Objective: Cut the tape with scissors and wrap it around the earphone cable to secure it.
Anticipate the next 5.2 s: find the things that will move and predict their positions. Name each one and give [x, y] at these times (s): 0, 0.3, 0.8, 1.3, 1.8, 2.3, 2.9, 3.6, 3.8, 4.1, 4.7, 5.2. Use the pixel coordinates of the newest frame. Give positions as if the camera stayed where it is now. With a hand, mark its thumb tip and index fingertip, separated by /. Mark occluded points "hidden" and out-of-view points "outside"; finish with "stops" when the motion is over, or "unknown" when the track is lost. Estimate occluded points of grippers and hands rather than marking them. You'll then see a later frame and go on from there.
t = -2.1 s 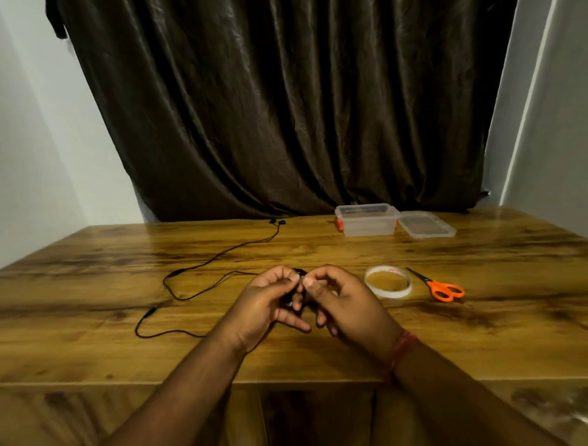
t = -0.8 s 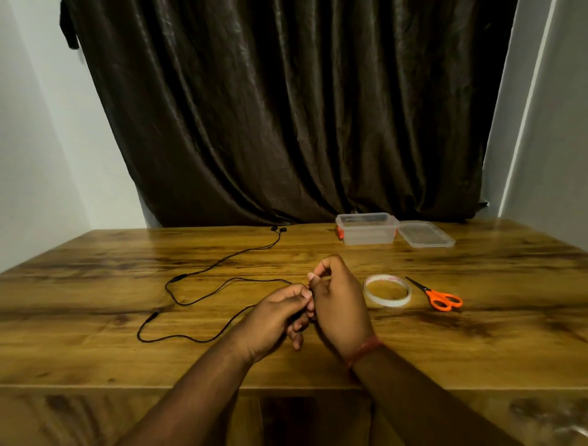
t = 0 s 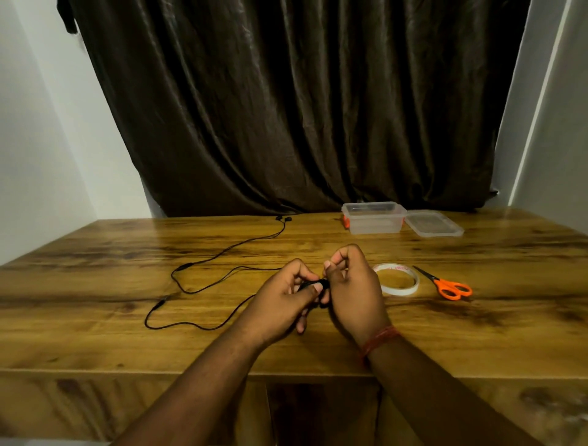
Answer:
left hand: [318, 285]/[314, 283] [317, 283]/[316, 282] [316, 281]/[314, 280] [314, 277]/[311, 281] [308, 275]/[305, 280] [303, 275]/[302, 278] [301, 272]/[298, 272] [310, 281]/[303, 272] [312, 279]/[305, 274] [315, 280]/[310, 274] [313, 275]/[311, 276] [322, 286]/[320, 287]
right hand: [330, 262]/[332, 265] [332, 261]/[335, 264] [334, 259]/[336, 263] [328, 265]/[319, 264] [320, 273]/[313, 273] [311, 280]/[305, 275] [300, 289]/[299, 271] [309, 274]/[308, 273] [310, 273]/[311, 271] [315, 273]/[315, 271] [316, 281]/[311, 267] [325, 272]/[321, 268]

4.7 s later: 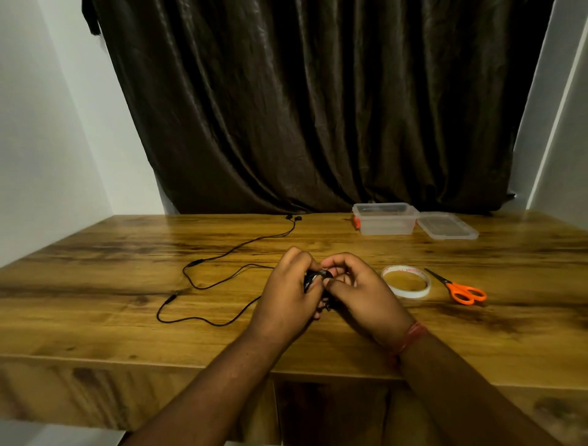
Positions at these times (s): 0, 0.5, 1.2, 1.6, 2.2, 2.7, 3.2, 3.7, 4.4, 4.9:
coiled black and silver earphones: [322, 287] [332, 294] [334, 295] [328, 298] [311, 295] [310, 288] [318, 290] stops
left hand: [322, 275]/[320, 275] [331, 286]/[330, 287] [329, 281]/[326, 282] [322, 280]/[316, 281] [311, 280]/[314, 277] [308, 271]/[308, 271] [321, 279]/[313, 272] [324, 281]/[315, 273] [322, 274]/[321, 266] [326, 279]/[322, 264]
right hand: [325, 280]/[320, 267] [334, 271]/[330, 268] [333, 270]/[337, 259] [326, 277]/[321, 272] [319, 281]/[312, 272] [320, 279]/[320, 262] [327, 280]/[323, 271] [328, 278]/[324, 272] [328, 273]/[326, 267] [332, 272]/[324, 264]

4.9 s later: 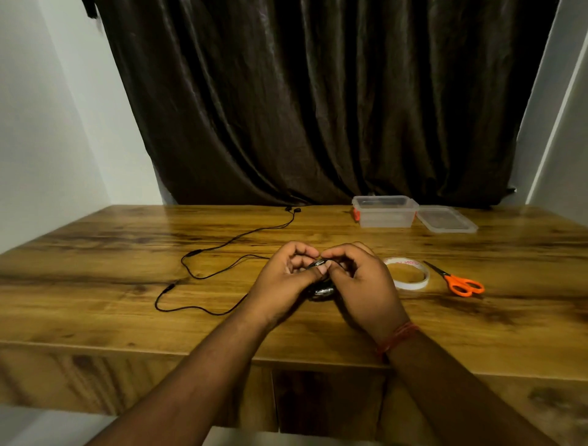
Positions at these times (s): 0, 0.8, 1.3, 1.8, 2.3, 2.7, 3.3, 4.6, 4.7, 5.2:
left hand: [325, 270]/[321, 255] [308, 262]/[305, 257] [320, 265]/[320, 258] [321, 266]/[318, 263] [316, 262]/[314, 262] [320, 265]/[316, 262] [313, 262]/[306, 260] [313, 260]/[315, 263] [313, 262]/[316, 265] [316, 265]/[319, 258]

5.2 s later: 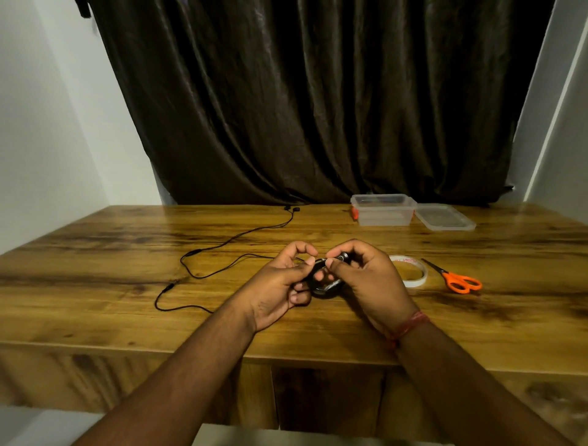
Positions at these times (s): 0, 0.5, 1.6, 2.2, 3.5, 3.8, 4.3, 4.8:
coiled black and silver earphones: [326, 276] [320, 281] [322, 283] [323, 284] [315, 274] [311, 265] [300, 249] [307, 256]
white tape roll: [404, 271] [404, 271] [404, 271] [404, 271] [404, 271] [394, 270] [341, 260] [333, 267]
left hand: [314, 264]/[317, 257] [302, 243]/[321, 275] [310, 250]/[313, 280] [312, 250]/[316, 280] [302, 249]/[319, 264] [295, 242]/[314, 256] [319, 263]/[313, 250] [317, 266]/[318, 255]
right hand: [326, 262]/[326, 258] [320, 268]/[321, 262] [324, 268]/[323, 263] [322, 268]/[322, 266] [333, 256]/[333, 245] [384, 265]/[383, 260] [341, 268]/[342, 271] [341, 276]/[339, 275]

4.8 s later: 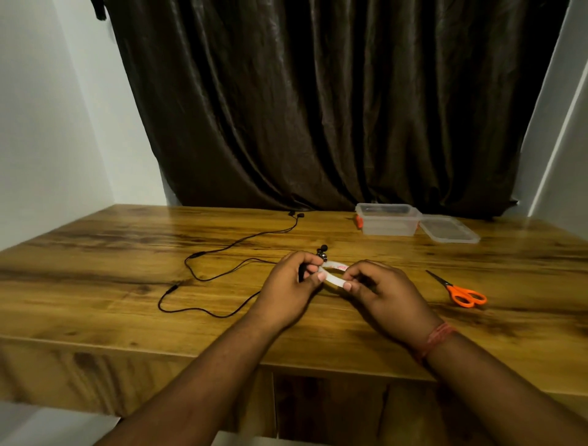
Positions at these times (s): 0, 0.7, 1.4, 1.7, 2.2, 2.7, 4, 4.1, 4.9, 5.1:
coiled black and silver earphones: [312, 263] [315, 263] [313, 260] [306, 256] [306, 251] [302, 251] [306, 252] [305, 252] [310, 251] [311, 251]
white tape roll: [338, 275] [341, 275] [343, 278] [341, 276] [337, 278] [337, 277] [317, 298] [316, 299] [312, 300] [312, 302]
orange-handled scissors: [458, 292] [458, 292] [458, 292] [458, 292] [458, 292] [458, 292] [395, 314] [393, 311] [350, 289] [347, 288]
left hand: [321, 274]/[323, 262] [318, 266]/[322, 268] [305, 263]/[313, 268] [297, 255]/[306, 260] [295, 252]/[304, 255] [291, 248]/[298, 248] [295, 253]/[307, 257] [293, 252]/[306, 257] [300, 248]/[308, 250] [301, 248]/[309, 250]
right hand: [346, 285]/[344, 283] [349, 284]/[346, 283] [356, 265]/[362, 291] [355, 271]/[355, 296] [352, 282]/[342, 288] [356, 285]/[345, 292] [404, 319]/[396, 312] [401, 315]/[400, 311] [356, 305]/[369, 314] [355, 301]/[370, 308]

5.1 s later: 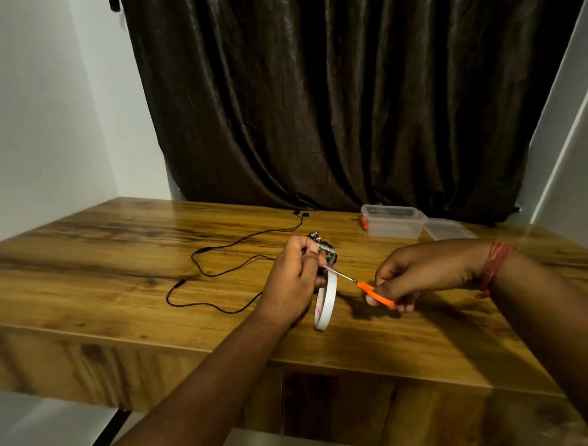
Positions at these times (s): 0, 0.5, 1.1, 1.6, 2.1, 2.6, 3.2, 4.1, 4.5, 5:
white tape roll: [325, 300] [324, 300] [322, 298] [321, 298] [325, 298] [342, 288] [342, 283] [329, 296] stops
orange-handled scissors: [364, 287] [369, 285] [449, 293] [461, 296] [472, 299] [472, 299] [472, 299] [461, 297] [430, 310] [384, 280]
left hand: [313, 247]/[321, 249] [314, 247]/[321, 250] [310, 244]/[318, 247] [307, 243]/[315, 245] [306, 242]/[314, 247] [304, 242]/[314, 247] [303, 243]/[315, 246] [307, 247]/[317, 250] [303, 242]/[314, 245] [300, 242]/[313, 245]
right hand: [369, 300]/[381, 308] [375, 293]/[376, 305] [441, 296]/[465, 303] [445, 290]/[470, 294] [318, 292]/[320, 305] [343, 300]/[345, 307] [343, 298]/[345, 301] [460, 299]/[477, 304] [433, 315]/[434, 309] [381, 303]/[401, 299]

